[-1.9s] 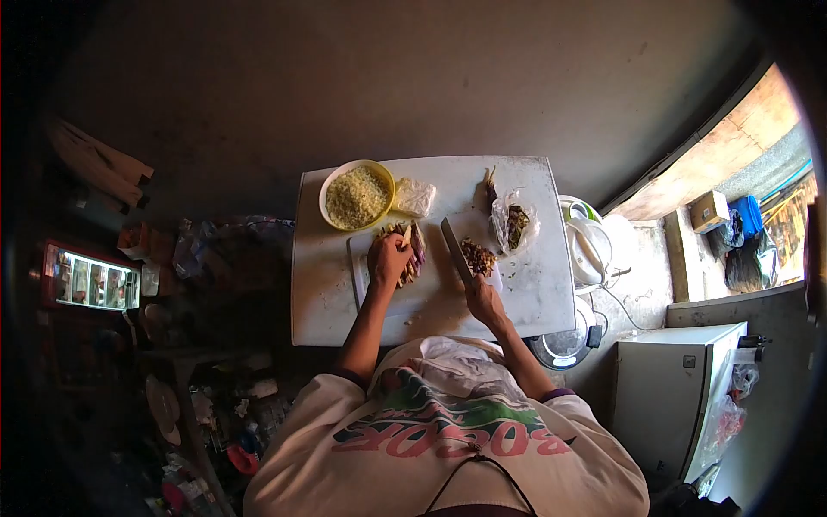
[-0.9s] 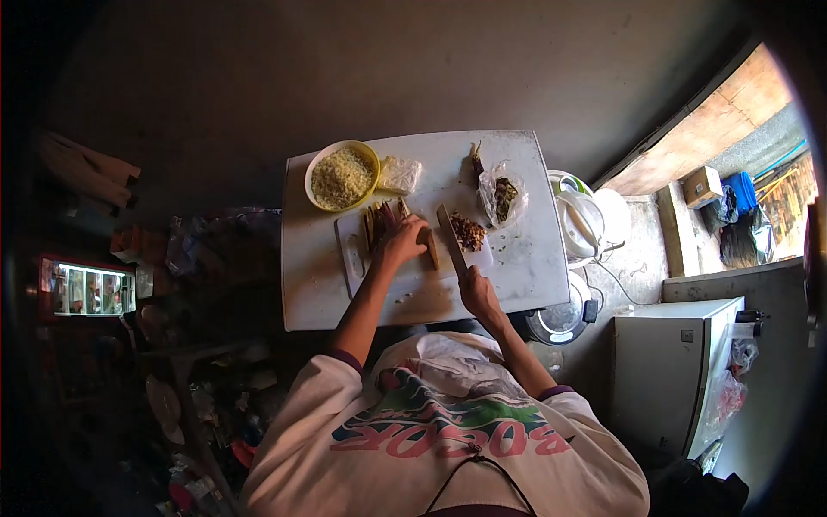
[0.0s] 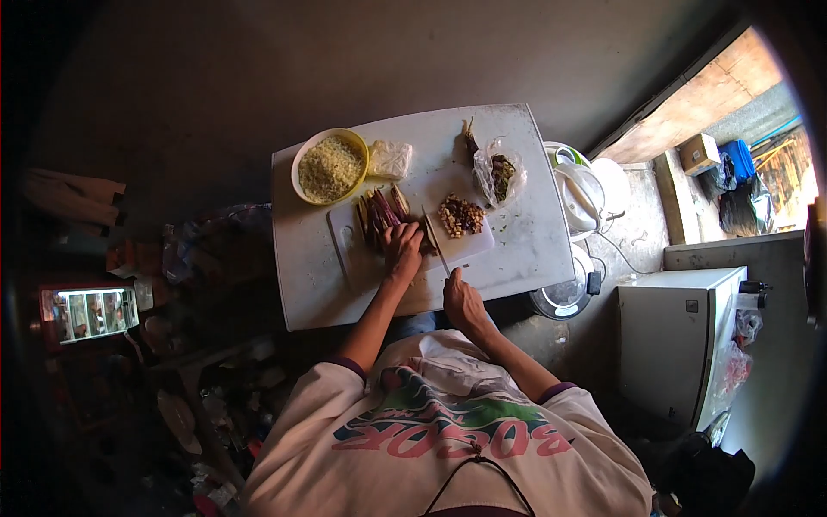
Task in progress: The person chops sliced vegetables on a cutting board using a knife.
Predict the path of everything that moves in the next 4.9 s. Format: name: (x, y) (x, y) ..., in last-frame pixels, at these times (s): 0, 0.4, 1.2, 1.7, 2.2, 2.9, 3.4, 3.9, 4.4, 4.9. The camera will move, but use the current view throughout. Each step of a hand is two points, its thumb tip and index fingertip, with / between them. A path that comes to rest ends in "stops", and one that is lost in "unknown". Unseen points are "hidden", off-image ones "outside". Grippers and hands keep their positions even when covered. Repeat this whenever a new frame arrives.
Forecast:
kitchen knife: (437, 243) (438, 242) (430, 220) (438, 223) (454, 218) (459, 227) (470, 226) (463, 228) (457, 247) (457, 250)
long eggplant strip: (429, 237) (430, 236) (431, 232) (439, 233) (443, 233) (443, 233) (443, 236) (434, 243) (429, 251) (429, 253)
thin eggplant strip: hidden hidden hidden hidden (429, 230) (413, 237) (411, 241) (409, 245) stops
left hand: (414, 243)/(420, 234) (414, 244)/(421, 233) (420, 245)/(423, 232) (426, 246)/(424, 230) (439, 240)/(424, 226) (414, 250)/(409, 236) (429, 226)/(436, 214) (423, 252)/(420, 242) (420, 267)/(414, 259) (419, 267)/(415, 261)
right hand: (449, 286)/(457, 276) (448, 284)/(455, 278) (440, 257)/(448, 249) (452, 262)/(459, 258) (469, 255)/(475, 254) (479, 260)/(482, 260) (489, 260)/(493, 261) (484, 262)/(488, 262) (481, 281)/(488, 273) (481, 283)/(489, 274)

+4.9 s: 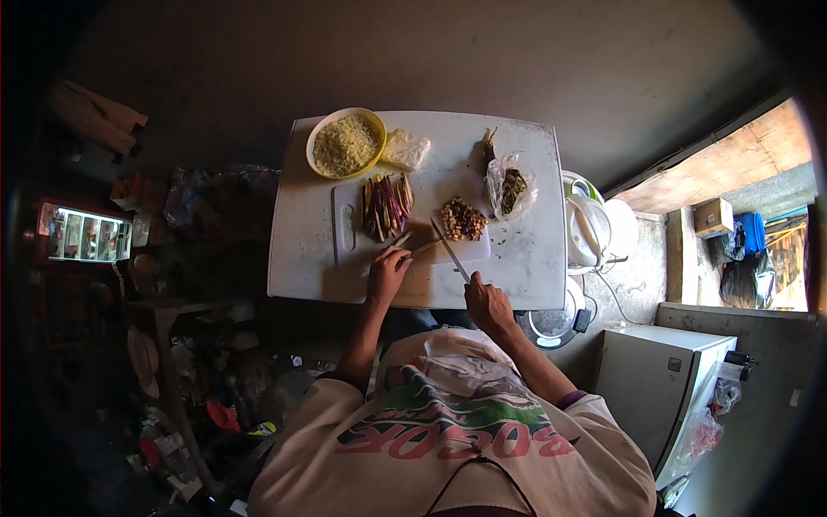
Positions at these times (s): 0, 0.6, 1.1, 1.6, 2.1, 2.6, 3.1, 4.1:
kitchen knife: (451, 251) (433, 219) (434, 233) (439, 235) (436, 224) (428, 213) (433, 231) (430, 218)
right hand: (468, 289)/(477, 282) (455, 252)/(461, 244) (454, 274)/(460, 261) (458, 273)/(464, 263) (455, 257)/(461, 250) (449, 250)/(456, 232) (450, 267)/(457, 255) (451, 252)/(456, 234)

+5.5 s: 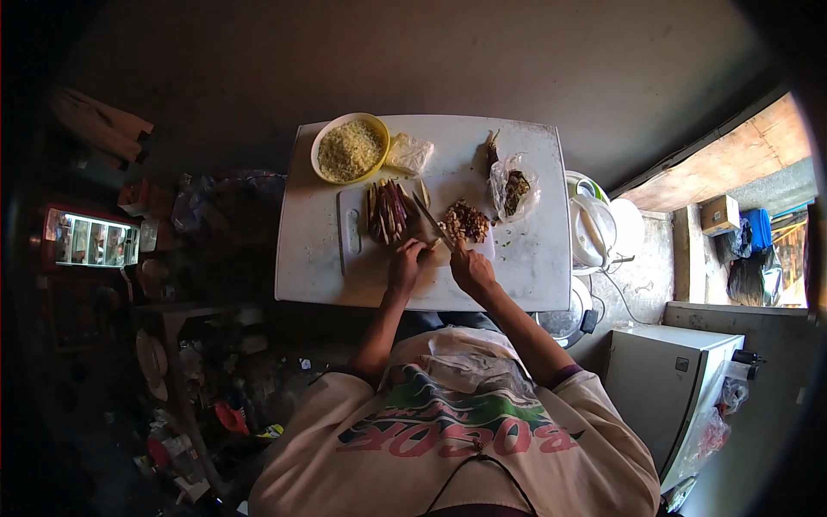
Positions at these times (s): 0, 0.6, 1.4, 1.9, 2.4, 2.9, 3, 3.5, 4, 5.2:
kitchen knife: (433, 221) (433, 219) (435, 227) (424, 220) (435, 237) (428, 222) (429, 223) (431, 227) (443, 246) (457, 206)
short pale eggplant strip: (424, 193) (424, 193) (424, 193) (424, 193) (424, 193) (424, 193) (424, 193) (424, 193) (424, 193) (421, 172)
left hand: (426, 253)/(427, 245) (428, 250)/(428, 245) (427, 252)/(431, 245) (424, 252)/(427, 243) (427, 252)/(427, 246) (420, 251)/(427, 243) (419, 253)/(427, 244) (431, 253)/(430, 245) (429, 250)/(427, 243) (428, 192)/(420, 169)
right hand: (456, 256)/(461, 238) (454, 253)/(459, 239) (454, 258)/(459, 249) (447, 252)/(451, 242) (453, 273)/(459, 265) (449, 256)/(455, 247) (450, 256)/(455, 247) (456, 259)/(460, 248) (463, 283)/(471, 277) (467, 246)/(472, 245)

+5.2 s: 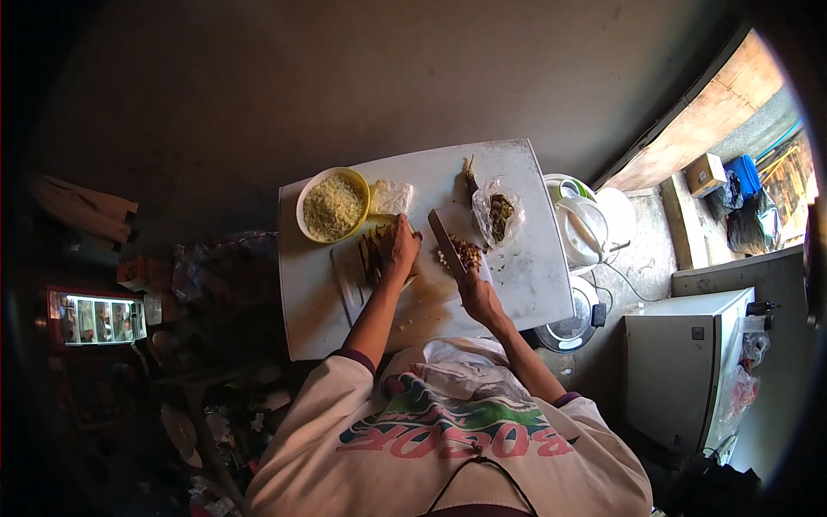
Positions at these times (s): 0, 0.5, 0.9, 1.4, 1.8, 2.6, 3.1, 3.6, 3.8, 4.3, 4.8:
kitchen knife: (446, 244) (452, 247) (448, 272) (447, 279) (427, 255) (439, 271) (430, 257) (432, 260) (427, 255) (422, 258) (420, 254)
short pale eggplant strip: (406, 215) (428, 250) (430, 272) (434, 276) stops
left hand: (416, 232)/(404, 213) (429, 256)/(423, 239) (429, 281)/(424, 271) (432, 284)/(430, 276) (427, 287)/(427, 275) (431, 288)/(428, 276) stops
right hand: (463, 281)/(468, 278) (469, 280)/(469, 276) (471, 304)/(480, 301) (472, 311)/(479, 301) (458, 285)/(459, 268) (466, 303)/(468, 287) (462, 286)/(462, 270) (461, 292)/(462, 273) (463, 286)/(462, 272) (463, 287)/(449, 267) (456, 275)/(448, 260)

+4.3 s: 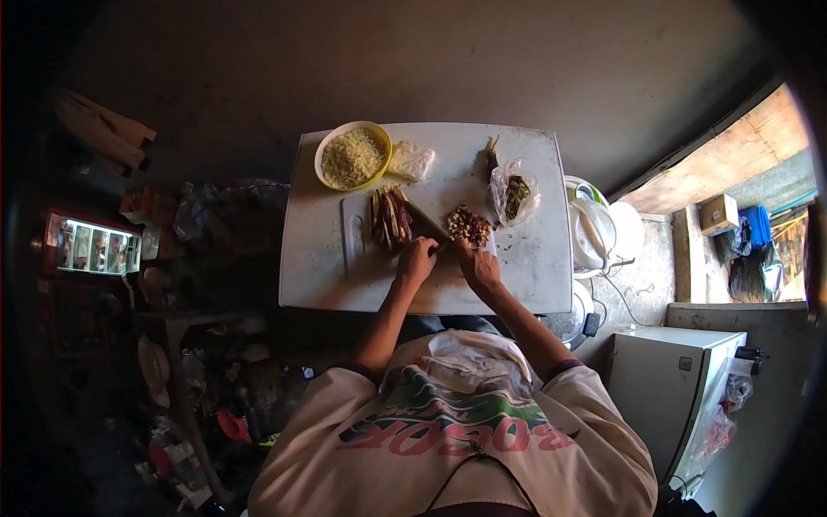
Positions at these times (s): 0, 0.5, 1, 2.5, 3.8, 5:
right hand: (467, 259)/(457, 237) (462, 246)/(457, 230) (467, 255)/(461, 233) (455, 255)/(454, 232) (448, 249)/(447, 228) (456, 262)/(459, 247)

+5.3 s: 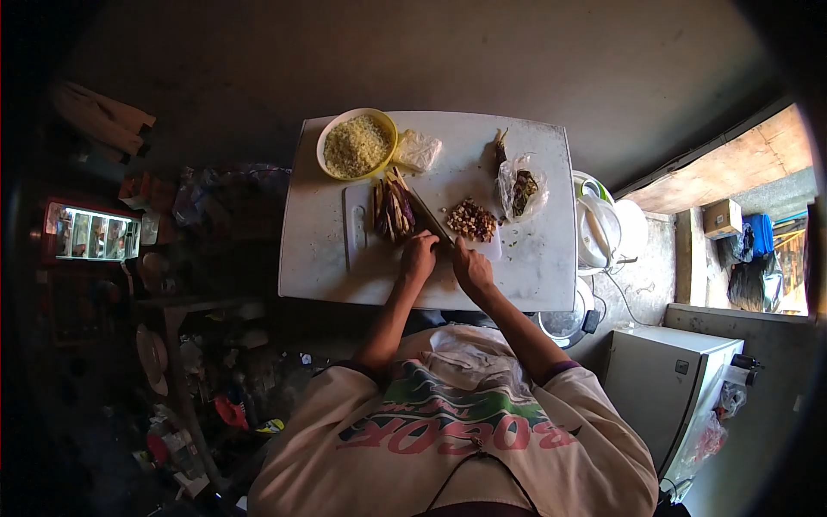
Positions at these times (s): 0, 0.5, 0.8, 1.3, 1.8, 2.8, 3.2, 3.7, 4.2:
kitchen knife: (433, 218) (434, 206) (441, 220) (446, 229) (448, 230) (443, 223) stops
right hand: (458, 255)/(461, 242) (457, 248)/(460, 225) (466, 261)/(469, 251) (470, 263)/(476, 260) (470, 267)/(477, 267) (463, 261)/(469, 254) (462, 258)/(470, 254) (464, 259)/(470, 250) (467, 250)/(470, 246)

